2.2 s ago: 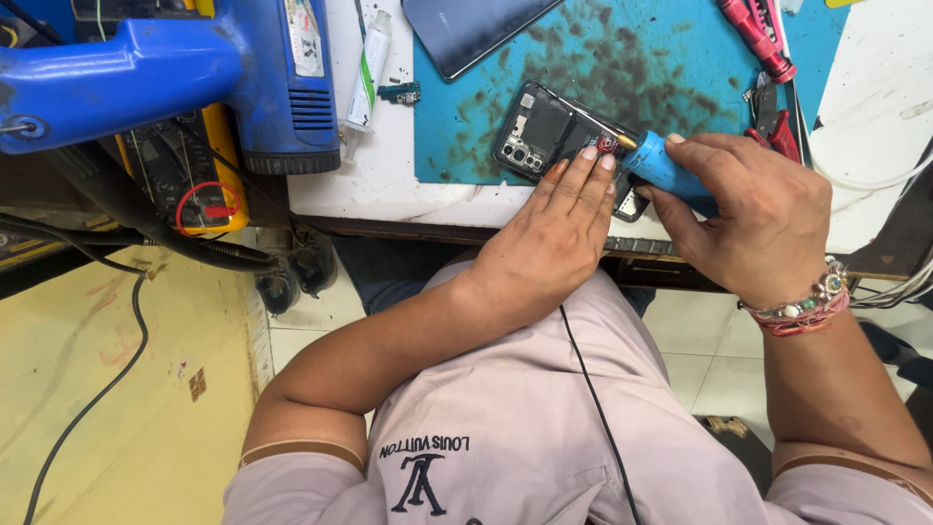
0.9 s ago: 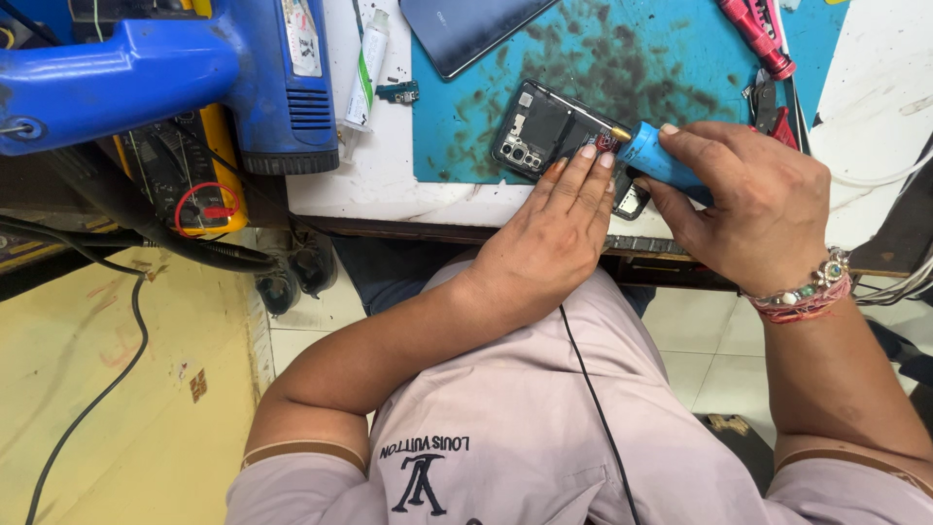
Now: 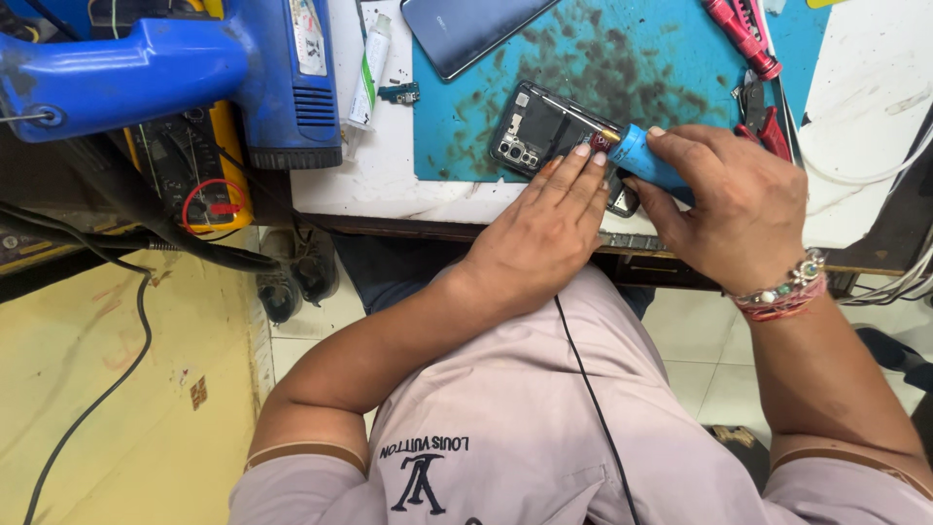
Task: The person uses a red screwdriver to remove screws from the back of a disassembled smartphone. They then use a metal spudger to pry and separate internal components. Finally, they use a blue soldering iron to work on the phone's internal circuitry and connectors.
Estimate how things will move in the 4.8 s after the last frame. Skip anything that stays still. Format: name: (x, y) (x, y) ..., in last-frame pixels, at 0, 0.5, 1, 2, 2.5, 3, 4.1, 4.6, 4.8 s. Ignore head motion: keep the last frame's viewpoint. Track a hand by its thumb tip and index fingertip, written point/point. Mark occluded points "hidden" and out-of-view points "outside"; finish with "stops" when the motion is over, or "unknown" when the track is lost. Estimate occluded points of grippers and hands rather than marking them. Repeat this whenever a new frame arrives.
black smartphone with back cover removed: (574, 147) (582, 154) (582, 154) (575, 145) (579, 145) (563, 140) (547, 151) stops
blue soldering-iron-like tool with thin metal tip: (643, 155) (626, 275) (703, 272) (638, 225) (668, 240) (744, 249) (729, 234) (722, 215) (716, 209)
left hand: (593, 238)/(602, 178) (523, 269)/(527, 251) (400, 218)/(397, 236) (539, 196)/(494, 117) (519, 203)/(540, 93) (518, 187)/(506, 92) (592, 222)/(572, 164) stops
right hand: (634, 183)/(652, 136) (628, 307)/(631, 249) (688, 308)/(696, 254) (634, 247)/(647, 211) (665, 262)/(678, 228) (732, 263)/(768, 233) (714, 254)/(752, 218) (712, 236)/(739, 197) (710, 229)/(736, 191)

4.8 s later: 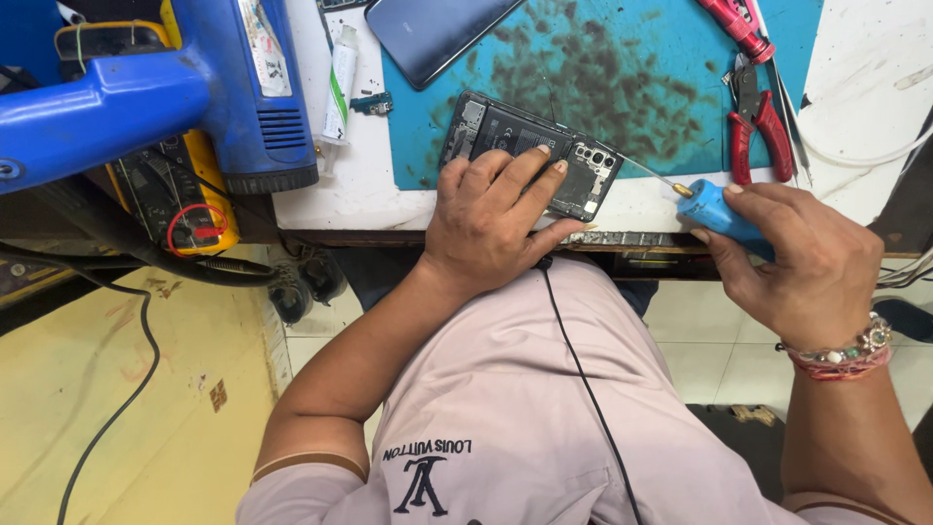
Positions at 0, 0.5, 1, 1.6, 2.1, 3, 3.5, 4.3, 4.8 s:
blue soldering-iron-like tool with thin metal tip: (711, 209) (709, 197) (704, 197) (698, 192) (692, 190) (666, 178) (651, 177) (631, 175) (617, 167)
right hand: (706, 229)/(731, 190) (700, 222)/(727, 179) (695, 220)/(722, 177) (688, 217)/(717, 173) (681, 216)/(711, 172) (661, 206)/(682, 158) (652, 203)/(662, 162) (636, 201)/(643, 160) (622, 196)/(627, 148)

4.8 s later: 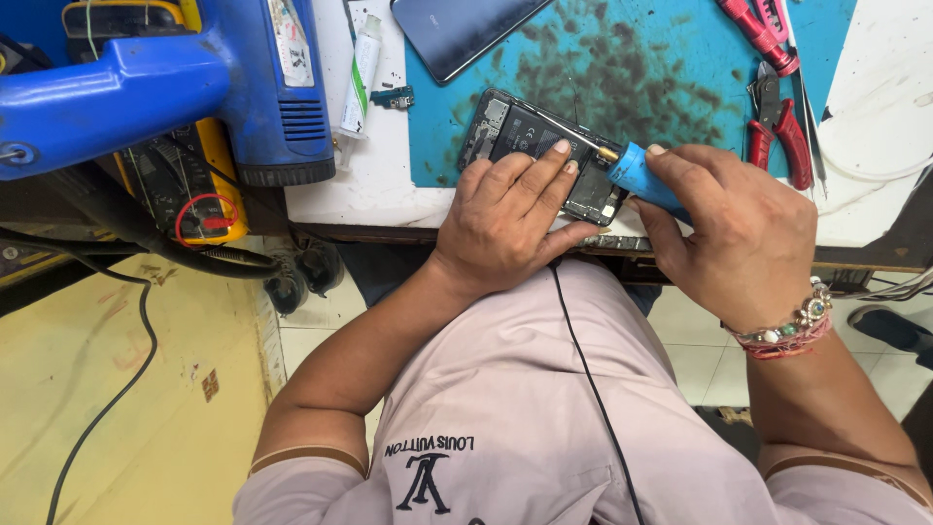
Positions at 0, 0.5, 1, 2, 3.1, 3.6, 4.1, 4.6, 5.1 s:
blue soldering-iron-like tool with thin metal tip: (641, 172) (624, 166) (622, 153) (615, 157) (604, 175) (597, 193) (598, 205) (601, 214) (607, 208)
left hand: (595, 229)/(568, 164) (593, 225)/(567, 162) (594, 225)/(567, 162) (591, 220)/(567, 159) (520, 215)/(469, 172) (507, 207)/(405, 133) stops
right hand: (644, 202)/(653, 154) (625, 192)/(632, 143) (623, 181)/(632, 132) (635, 175)/(615, 143) (617, 197)/(602, 163) (612, 216)/(593, 183) (614, 230)/(595, 194) (628, 242)/(596, 201) (629, 234)/(602, 198)

